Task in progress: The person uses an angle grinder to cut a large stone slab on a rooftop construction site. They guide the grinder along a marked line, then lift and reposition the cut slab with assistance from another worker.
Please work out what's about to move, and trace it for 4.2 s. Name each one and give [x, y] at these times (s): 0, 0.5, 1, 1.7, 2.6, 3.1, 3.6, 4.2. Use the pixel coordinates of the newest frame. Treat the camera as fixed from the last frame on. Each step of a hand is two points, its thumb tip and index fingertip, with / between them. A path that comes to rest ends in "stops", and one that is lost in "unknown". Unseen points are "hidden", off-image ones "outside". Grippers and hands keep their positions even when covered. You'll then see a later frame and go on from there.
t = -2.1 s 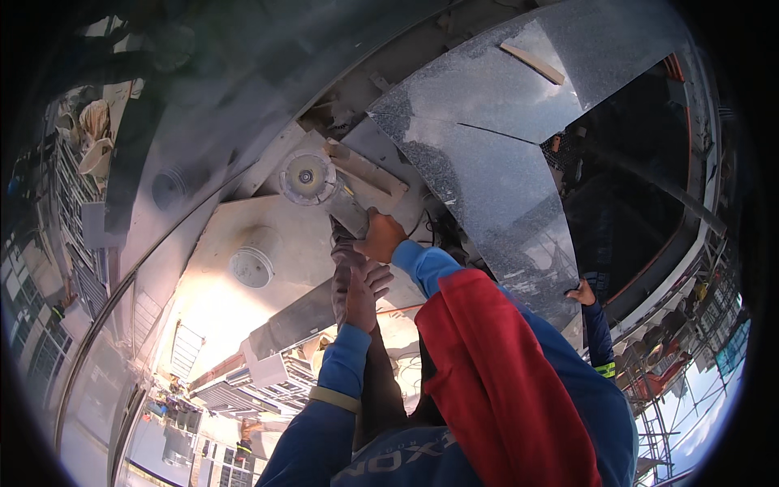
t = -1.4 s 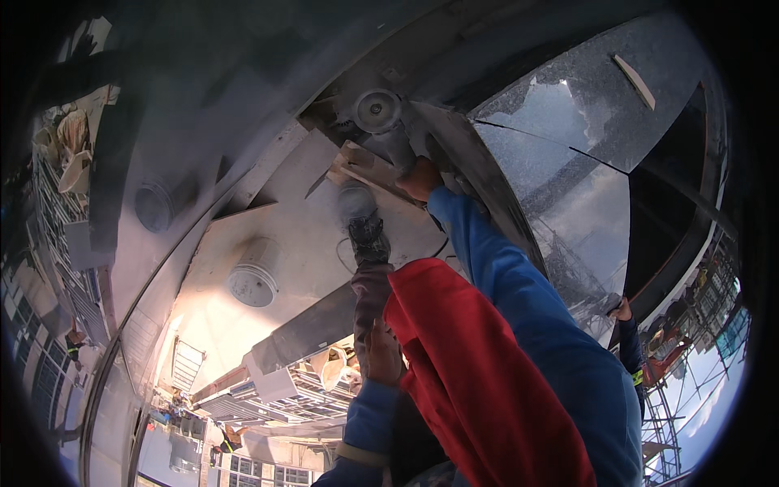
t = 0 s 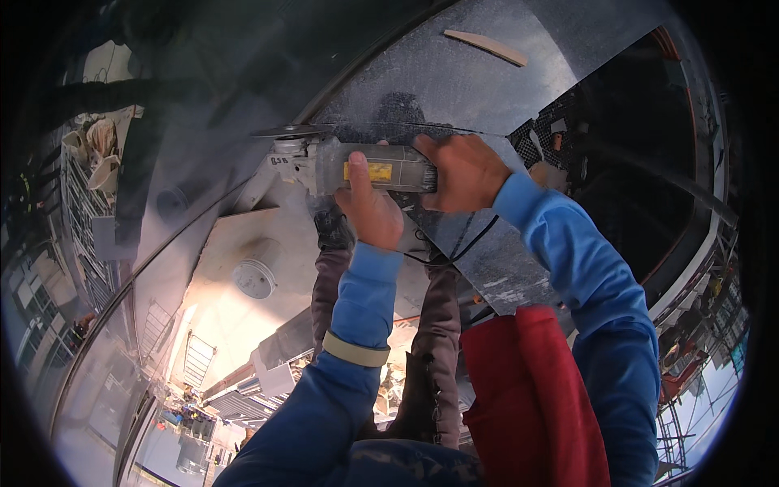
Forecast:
gray angle grinder with yellow label: [347, 167] [355, 163] [363, 162] [365, 159] [367, 159] [366, 159] stops
left hand: [351, 159]/[355, 150] [354, 158]/[330, 161] stops
right hand: [430, 200]/[425, 153] [437, 188]/[428, 142] [440, 186]/[433, 144] [442, 185]/[432, 138] [448, 185]/[439, 136] [446, 185]/[438, 143] [443, 188]/[438, 146] [441, 193]/[435, 149]

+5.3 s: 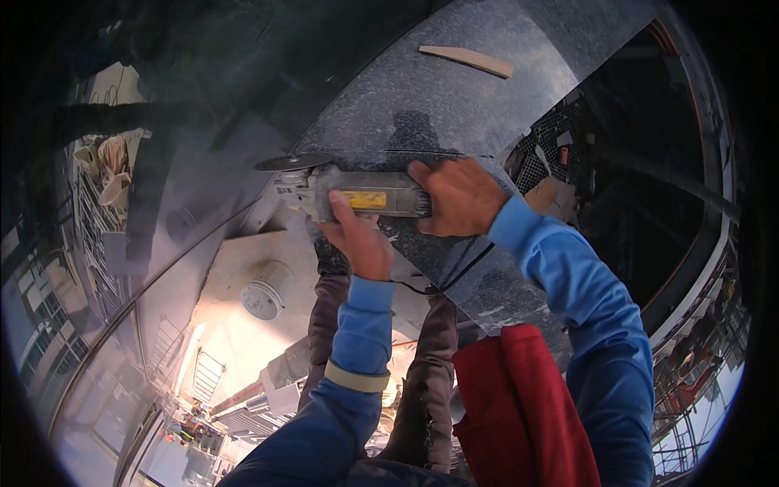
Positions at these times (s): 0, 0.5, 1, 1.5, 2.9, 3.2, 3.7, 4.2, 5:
gray angle grinder with yellow label: [344, 191] [346, 188] [347, 188] [348, 188] [353, 188] [351, 186] [353, 188] [355, 187] [360, 187]
right hand: [427, 220]/[420, 173] [430, 218]/[423, 171] [430, 218]/[423, 170] [433, 218]/[423, 168] [439, 220]/[428, 169] [436, 219]/[425, 168] [440, 221]/[430, 169] stops

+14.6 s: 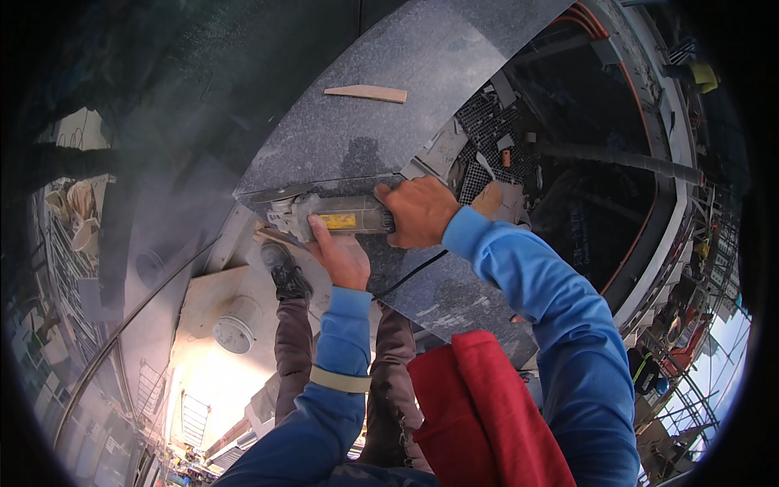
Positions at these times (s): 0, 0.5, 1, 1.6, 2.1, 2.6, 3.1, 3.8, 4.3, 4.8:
gray angle grinder with yellow label: [326, 213] [329, 214] [329, 213] [332, 212] [332, 211] [335, 211] [336, 211] [340, 211] [333, 212] [308, 216]
left hand: [312, 220]/[305, 209] [313, 219]/[305, 208] [314, 219]/[307, 209] [317, 219]/[307, 209] [316, 218]/[306, 209] [319, 218]/[308, 210] [319, 217]/[308, 209] [324, 216]/[315, 208] [319, 217]/[308, 208] [292, 221]/[284, 212]
right hand: [400, 235]/[387, 194] [401, 235]/[389, 195] [402, 234]/[390, 194] [406, 233]/[391, 192] [403, 232]/[391, 195] [406, 234]/[394, 192] [407, 232]/[395, 195] [411, 232]/[400, 194] [405, 234]/[395, 193] [380, 234]/[369, 196]

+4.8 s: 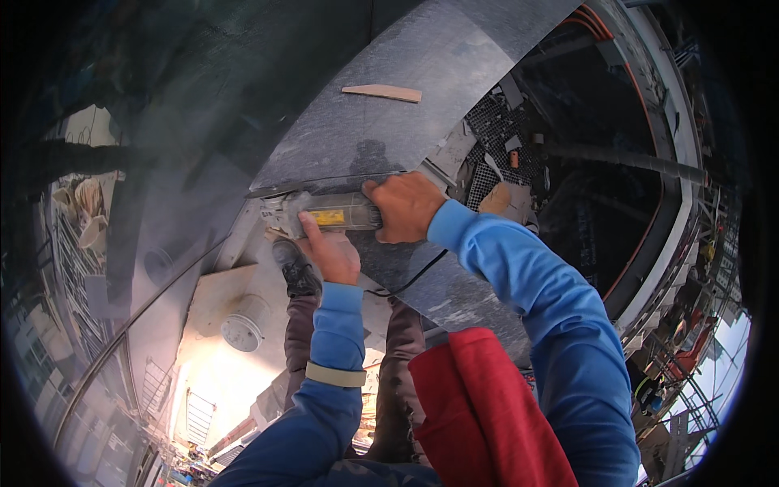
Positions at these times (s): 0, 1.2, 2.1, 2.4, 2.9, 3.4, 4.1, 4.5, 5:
gray angle grinder with yellow label: [316, 212] [276, 308] [292, 245] [308, 224] [322, 224] [325, 225] [321, 223] [316, 224] hidden
speckled gray mitered stone slab: [432, 264] [432, 264] [432, 264] [432, 264] [432, 264] [432, 264] [432, 264] [432, 264] [391, 232]
left hand: [300, 216]/[293, 208] [296, 301]/[303, 293] [314, 332]/[319, 324] [328, 347]/[331, 337] unknown
right hand: [387, 230]/[376, 193] [312, 354]/[336, 335] [314, 279]/[325, 262] [332, 251]/[339, 235] [341, 245]/[347, 227] [347, 240]/[350, 226] [336, 238]/[343, 222] [326, 275]/[338, 258] [470, 245]/[495, 233]

